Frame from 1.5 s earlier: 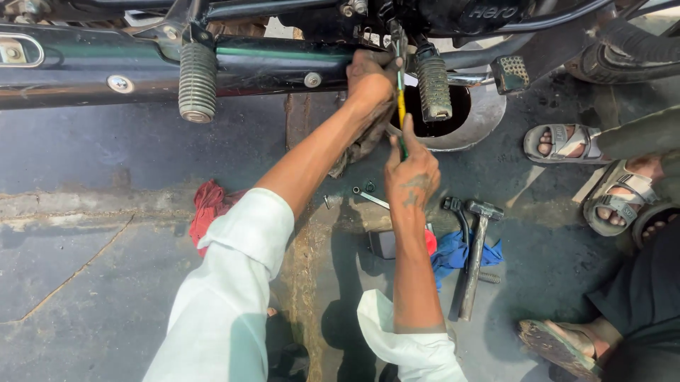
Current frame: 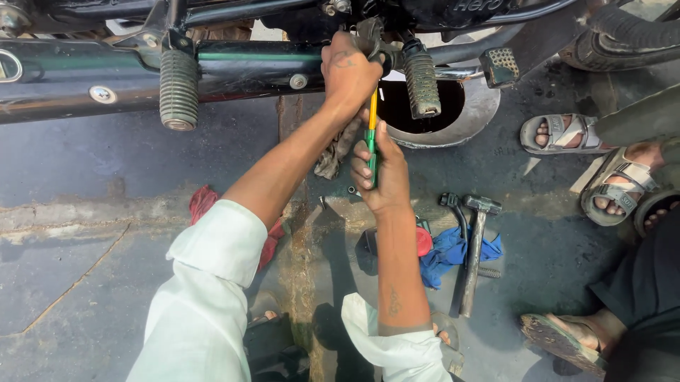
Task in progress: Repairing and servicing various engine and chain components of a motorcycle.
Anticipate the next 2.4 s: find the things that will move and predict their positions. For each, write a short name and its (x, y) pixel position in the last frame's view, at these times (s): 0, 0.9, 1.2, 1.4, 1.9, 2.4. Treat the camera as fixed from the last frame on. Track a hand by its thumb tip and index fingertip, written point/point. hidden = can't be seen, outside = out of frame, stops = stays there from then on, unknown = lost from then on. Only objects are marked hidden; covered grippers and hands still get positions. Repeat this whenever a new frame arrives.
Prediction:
yellow and green screwdriver: (373, 119) (386, 119) (369, 119) (376, 110) (258, 233) (270, 243)
dirty grey-brown rag: (340, 140) (351, 137) (341, 134) (339, 125) (279, 183) (288, 177)
left hand: (383, 56)/(359, 46) (392, 59)/(377, 57) (374, 56)/(354, 51) (381, 40)/(365, 57) (225, 195)/(226, 184) (239, 206)/(239, 193)
right hand: (387, 124)/(368, 114) (378, 132)/(392, 119) (383, 126)/(363, 114) (388, 127)/(365, 110) (261, 245)/(266, 233) (528, 201)/(511, 195)

